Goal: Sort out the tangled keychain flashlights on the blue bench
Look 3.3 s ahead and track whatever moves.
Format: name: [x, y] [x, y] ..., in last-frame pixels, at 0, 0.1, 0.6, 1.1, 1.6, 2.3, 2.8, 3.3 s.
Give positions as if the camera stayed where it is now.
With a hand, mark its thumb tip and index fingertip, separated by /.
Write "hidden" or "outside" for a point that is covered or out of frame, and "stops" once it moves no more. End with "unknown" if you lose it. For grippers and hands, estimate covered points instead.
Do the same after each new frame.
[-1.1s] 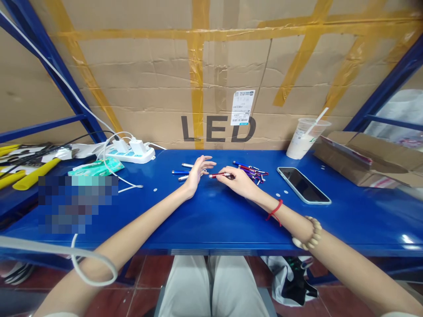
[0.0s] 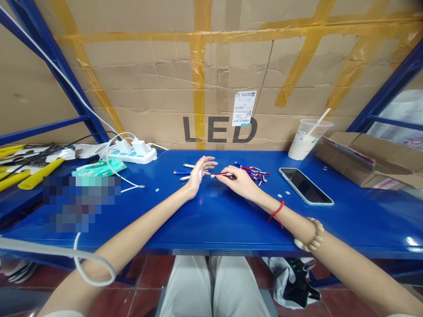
red keychain flashlight: [221, 175] [220, 173] [220, 174] [222, 174] [221, 176] [242, 174] hidden hidden
silver keychain flashlight: [185, 178] [185, 178] [185, 178] [185, 178] [189, 178] [195, 178] [215, 178] [223, 177]
left hand: [204, 155]/[216, 159] [204, 155]/[217, 159] [205, 155]/[218, 160] [204, 155]/[218, 162] [202, 151]/[217, 161] [196, 181]/[194, 180] [226, 180]/[219, 176] [207, 155]/[214, 158]
right hand: [217, 175]/[219, 180] [218, 174]/[218, 178] [219, 173]/[217, 177] [218, 173]/[219, 179] [218, 174]/[218, 179] [240, 176]/[245, 177] [218, 177]/[218, 188] [217, 180]/[212, 179]

